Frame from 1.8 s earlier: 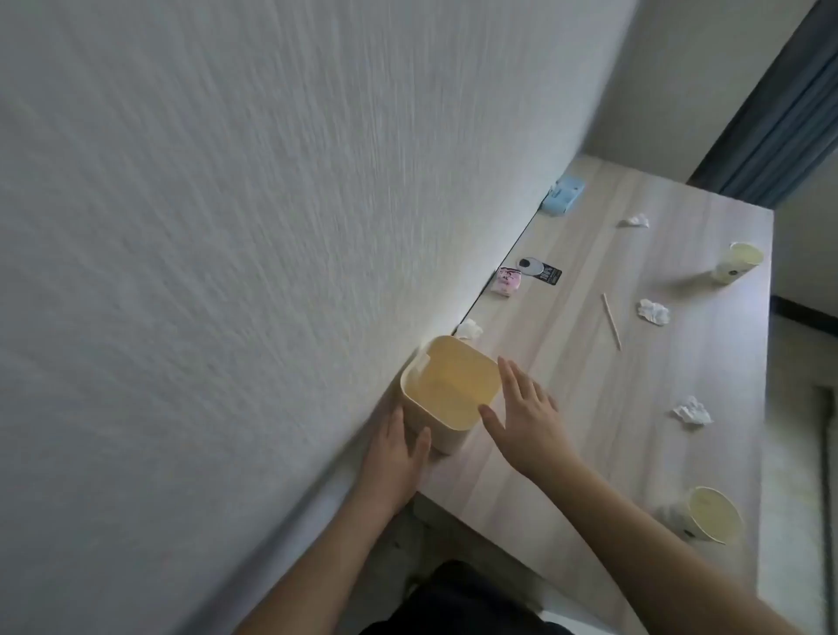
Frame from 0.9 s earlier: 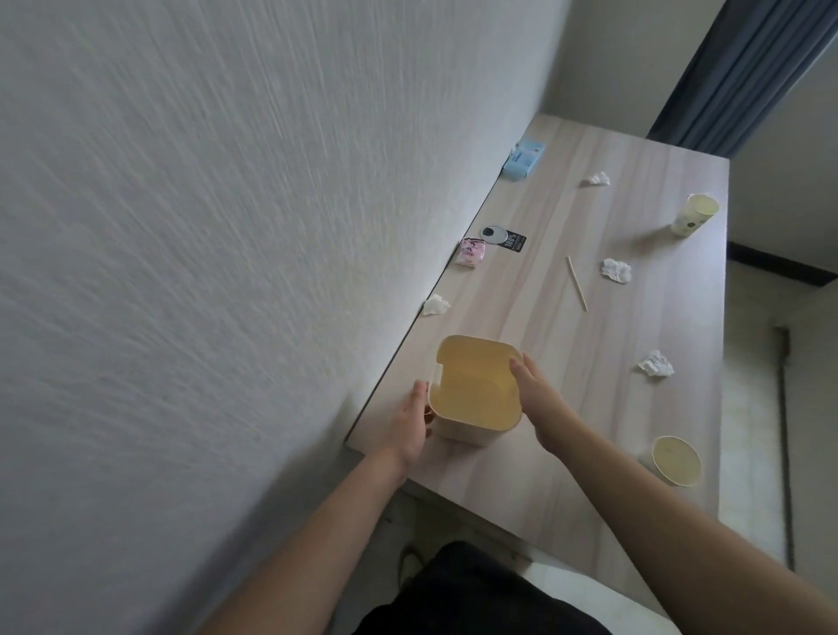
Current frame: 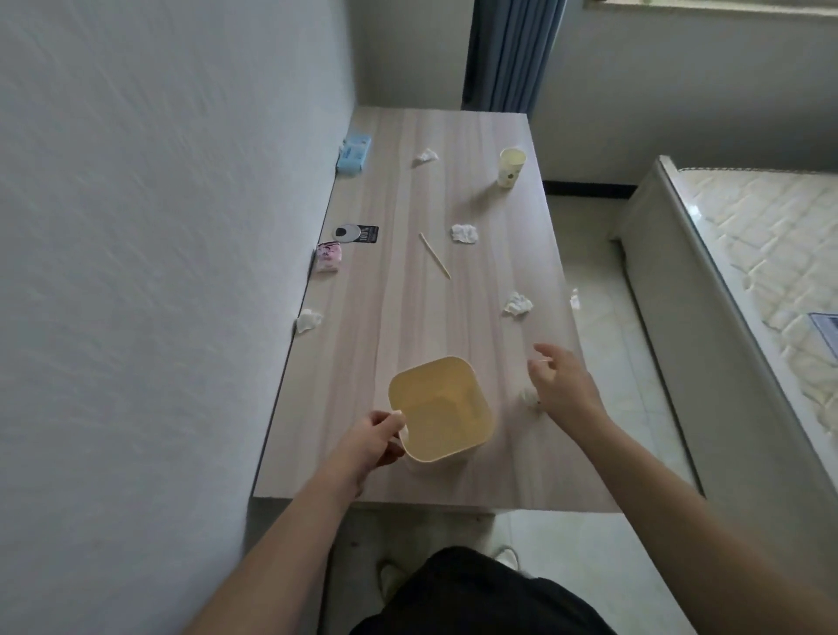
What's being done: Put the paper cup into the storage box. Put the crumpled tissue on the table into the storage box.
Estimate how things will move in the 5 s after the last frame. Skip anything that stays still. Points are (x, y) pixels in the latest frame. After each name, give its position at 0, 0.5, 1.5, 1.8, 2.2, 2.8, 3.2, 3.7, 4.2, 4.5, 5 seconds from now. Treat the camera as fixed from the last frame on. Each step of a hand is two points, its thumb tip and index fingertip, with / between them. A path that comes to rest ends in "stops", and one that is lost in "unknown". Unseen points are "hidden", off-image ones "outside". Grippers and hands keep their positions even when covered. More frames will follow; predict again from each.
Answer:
yellow storage box: (441, 410) (458, 408) (483, 391) (481, 387) (463, 372) (472, 347) (489, 338) (491, 336) (447, 334) (384, 346) (322, 357)
paper cup: (532, 393) (550, 379) (588, 339) (525, 378) (484, 370) (484, 360) (506, 347) (511, 344) (469, 342) (404, 356) (335, 365)
crumpled white tissue: (517, 305) (517, 305) (517, 305) (517, 305) (517, 305) (517, 305) (516, 304) (519, 326) (507, 333) (436, 338) (320, 326)
left hand: (403, 416)/(400, 424) (419, 418)/(416, 416) (451, 403)/(442, 408) (452, 390)/(444, 395) (433, 372)/(428, 379) (438, 352)/(433, 356) (459, 353)/(450, 358) (471, 356)/(463, 360) (421, 348)/(416, 352) (351, 360)/(348, 364) (291, 374)/(288, 385)
right hand: (533, 358)/(537, 343) (532, 395)/(541, 355) (562, 356)/(580, 307) (500, 403)/(503, 345) (465, 394)/(471, 335) (545, 325)/(548, 296) (524, 329)/(509, 304) (538, 333)/(527, 324) (520, 320)/(513, 319) (448, 328)/(440, 323) (319, 315)/(318, 315)

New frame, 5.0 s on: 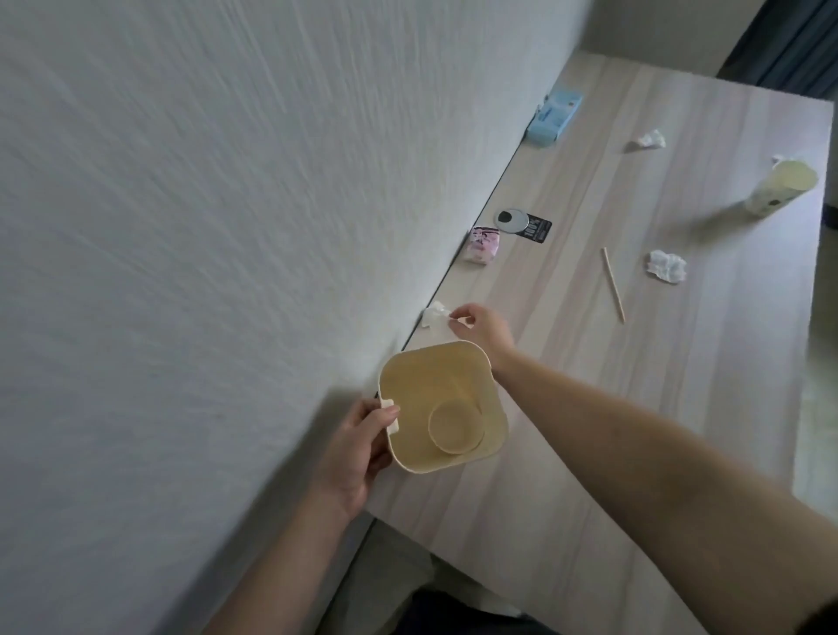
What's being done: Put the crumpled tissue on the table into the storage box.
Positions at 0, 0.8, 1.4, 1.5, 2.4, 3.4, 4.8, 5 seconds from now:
yellow storage box: (443, 406) (468, 418) (549, 431) (557, 433) (709, 529) outside outside outside
paper cup: (454, 426) (473, 434) (552, 459) (558, 464) (708, 566) outside outside outside
crumpled white tissue: (446, 327) (484, 330) (544, 409) (539, 413) hidden hidden hidden hidden
crumpled white tissue: (433, 314) (478, 325) (537, 411) (533, 412) hidden hidden hidden hidden
left hand: (402, 413)/(394, 416) (425, 421)/(415, 421) (503, 422)/(493, 422) (516, 425)/(504, 424) (665, 506)/(632, 490) outside outside outside
right hand: (451, 323)/(450, 320) (498, 324)/(487, 322) (569, 418)/(551, 401) (565, 432)/(551, 400) (831, 577)/outside outside outside outside

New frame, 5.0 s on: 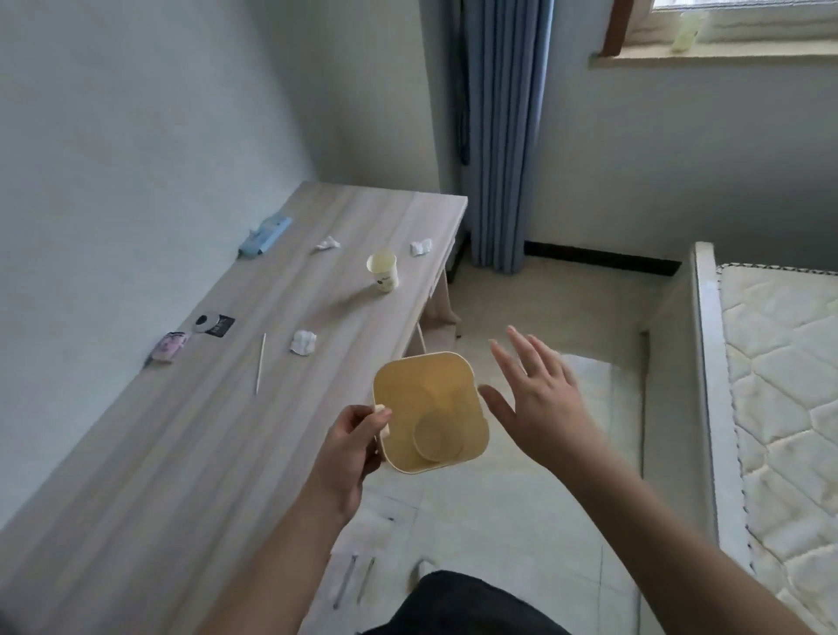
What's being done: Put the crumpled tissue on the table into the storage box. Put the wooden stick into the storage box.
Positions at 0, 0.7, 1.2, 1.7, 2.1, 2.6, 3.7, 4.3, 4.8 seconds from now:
yellow storage box: (431, 412) (282, 371) (235, 360) (224, 366) (216, 386) (206, 399) (196, 413) (201, 399) (204, 394)
paper cup: (437, 435) (293, 384) (250, 363) (242, 363) (232, 385) (223, 398) (214, 411) (218, 397) (222, 393)
crumpled white tissue: (302, 343) (302, 343) (302, 343) (298, 351) (313, 350) (194, 374) (180, 424) (183, 418) hidden
wooden stick: (261, 363) (261, 363) (261, 363) (261, 363) (261, 363) (261, 363) (262, 366) (268, 383) (267, 363)
left hand: (391, 414)/(383, 418) (248, 385)/(244, 393) (205, 382)/(210, 394) (201, 391)/(204, 401) (194, 413)/(191, 421) (180, 429)/(180, 436) (166, 447)/(165, 454) (173, 426)/(175, 437) (179, 420)/(182, 431)
right hand: (483, 386)/(494, 341) (307, 320)/(306, 292) (269, 309)/(250, 296) (297, 343)/(281, 348) (307, 342)/(305, 350) (199, 369)/(186, 377) (263, 346)/(251, 350) (272, 344)/(271, 347) (272, 336)/(272, 340)

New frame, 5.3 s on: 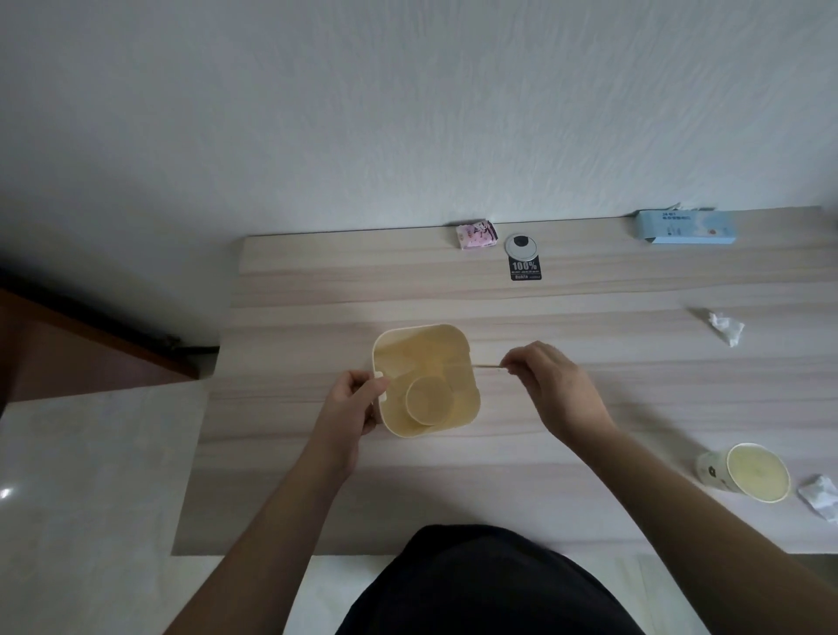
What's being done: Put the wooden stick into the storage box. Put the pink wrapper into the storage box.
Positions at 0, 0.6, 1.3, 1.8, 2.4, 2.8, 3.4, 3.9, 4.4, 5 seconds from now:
yellow storage box: (426, 380) (421, 382) (439, 331) (450, 302) (445, 314) (454, 347) (488, 404) (475, 517) (548, 539) (711, 566)
paper cup: (429, 399) (418, 404) (448, 353) (458, 318) (457, 330) (468, 362) (490, 426) (518, 493) (551, 574) (718, 604)
crumpled white tissue: hidden hidden hidden (424, 296) (422, 304) (431, 334) hidden hidden hidden hidden
pink wrapper: (477, 234) (477, 234) (477, 234) (469, 234) (480, 273) (495, 306) (550, 349) (448, 470) (541, 512) (688, 542)
left hand: (386, 382)/(377, 384) (384, 385)/(376, 386) (397, 334)/(391, 341) (412, 306)/(406, 317) (406, 322)/(399, 330) (412, 354)/(405, 361) (442, 401)/(436, 402) (430, 500)/(420, 500) (499, 519)/(485, 519) (674, 560)/(634, 553)
right hand: (512, 366)/(508, 364) (425, 415)/(424, 409) (492, 272)/(486, 262) (477, 259)/(468, 227) (491, 284)/(485, 262) (503, 316)/(503, 293) (553, 347)/(563, 353) (438, 491)/(450, 454) (579, 568)/(574, 536) (790, 550)/(819, 488)

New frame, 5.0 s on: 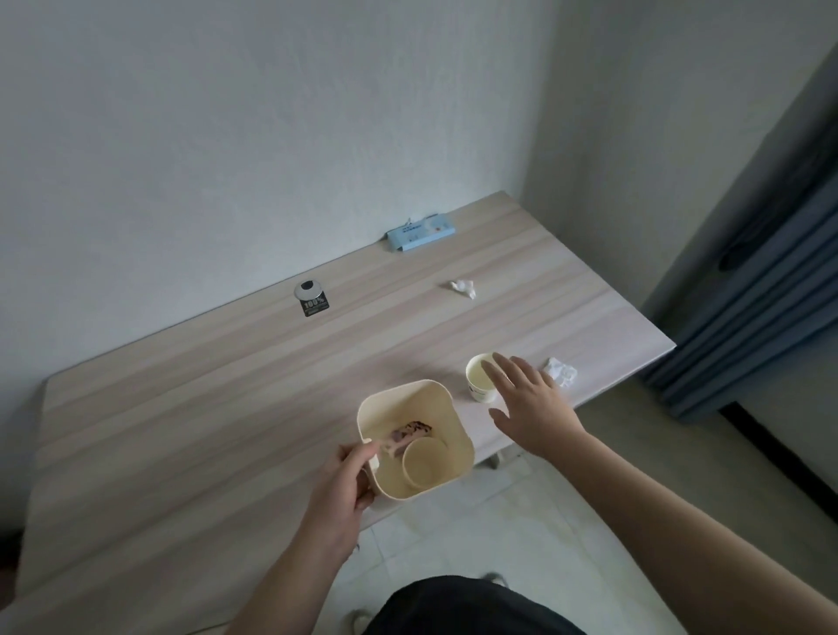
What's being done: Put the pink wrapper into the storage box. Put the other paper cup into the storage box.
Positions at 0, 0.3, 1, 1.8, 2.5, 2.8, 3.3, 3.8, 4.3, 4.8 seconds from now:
yellow storage box: (415, 439) (411, 439) (391, 388) (400, 365) (451, 339) (490, 329) (453, 323) (405, 330) (390, 315) (397, 291)
paper cup: (427, 462) (424, 462) (393, 405) (388, 387) (450, 358) (495, 346) (468, 336) (419, 341) (402, 327) (412, 300)
paper cup: (482, 377) (482, 377) (462, 343) (410, 386) (458, 357) (496, 348) (466, 337) (420, 343) (405, 329) (412, 303)
crumpled white tissue: (560, 372) (560, 372) (560, 372) (560, 372) (550, 368) (544, 386) (525, 342) (490, 322) (484, 289) (460, 300)
pink wrapper: (409, 433) (406, 433) (376, 376) (381, 346) (441, 321) (485, 311) (452, 313) (398, 318) (384, 305) (393, 280)
left hand: (379, 445)/(369, 459) (374, 447)/(363, 462) (357, 391)/(351, 396) (369, 360)/(366, 370) (422, 334)/(410, 342) (462, 327)/(449, 337) (418, 331)/(418, 337) (373, 344)/(374, 350) (360, 326)/(358, 331) (371, 300)/(369, 309)
right hand: (490, 408)/(488, 358) (477, 394)/(470, 343) (443, 359)/(462, 307) (389, 400)/(401, 347) (546, 363)/(548, 349) (564, 383)/(548, 367) (538, 328)/(530, 329) (485, 316)/(483, 310) (481, 282)/(481, 281) (461, 291)/(458, 293)

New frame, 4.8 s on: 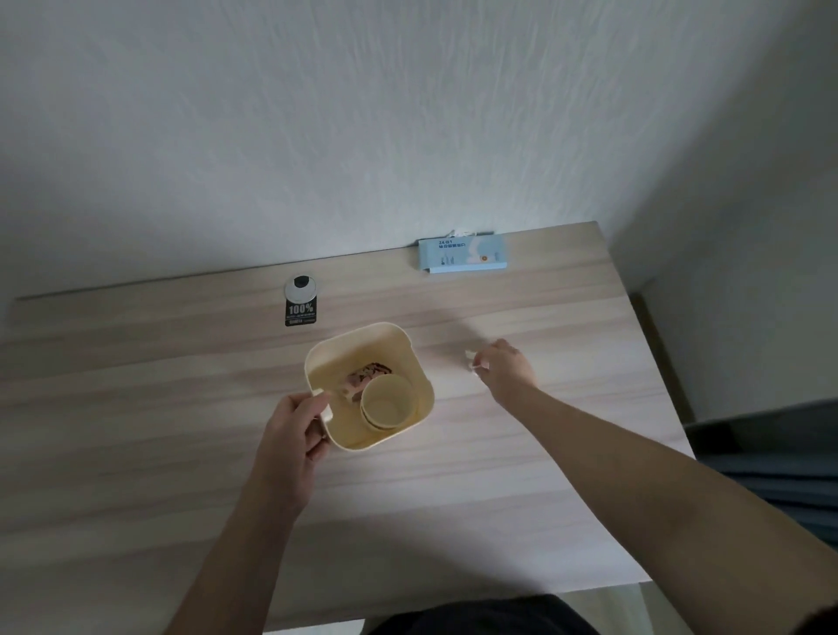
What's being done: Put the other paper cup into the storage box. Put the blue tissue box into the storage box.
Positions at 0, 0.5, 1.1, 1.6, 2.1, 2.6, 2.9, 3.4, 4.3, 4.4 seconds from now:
yellow storage box: (369, 386) (406, 385) (430, 383) (420, 362) (399, 343) (414, 345) (410, 350) (417, 374) (370, 451) (359, 455)
paper cup: (385, 407) (415, 405) (438, 406) (427, 379) (409, 361) (426, 362) (422, 364) (429, 393) (376, 474) (364, 479)
paper cup: (389, 401) (419, 399) (443, 399) (432, 375) (413, 356) (430, 357) (424, 359) (432, 388) (382, 470) (370, 474)
crumpled white tissue: (478, 364) (475, 330) hidden hidden hidden hidden hidden hidden hidden hidden
crumpled white tissue: (473, 359) (469, 328) (397, 374) (384, 352) (362, 336) (381, 337) (375, 338) (382, 366) hidden hidden
pink wrapper: (364, 378) (395, 375) (421, 370) (412, 349) (391, 331) (409, 333) (404, 337) (412, 364) (357, 435) (343, 450)
blue tissue box: (462, 253) (462, 253) (462, 253) (462, 253) (462, 254) (457, 282) (462, 297) (502, 327) (378, 407) (353, 415)
left hand: (325, 397)/(322, 404) (364, 391)/(358, 398) (393, 386)/(384, 391) (378, 366)/(373, 374) (359, 351)/(356, 358) (375, 354)/(369, 363) (370, 358)/(363, 367) (375, 385)/(369, 390) (317, 452)/(318, 452) (307, 457)/(308, 456)
right hand: (478, 367)/(474, 366) (473, 338)/(476, 332) (439, 354)/(434, 344) (477, 262)/(470, 255) (469, 283)/(475, 252) (455, 310)/(458, 264) (461, 315)/(472, 277) (510, 308)/(481, 315) (363, 431)/(359, 397) (362, 430)/(350, 396)

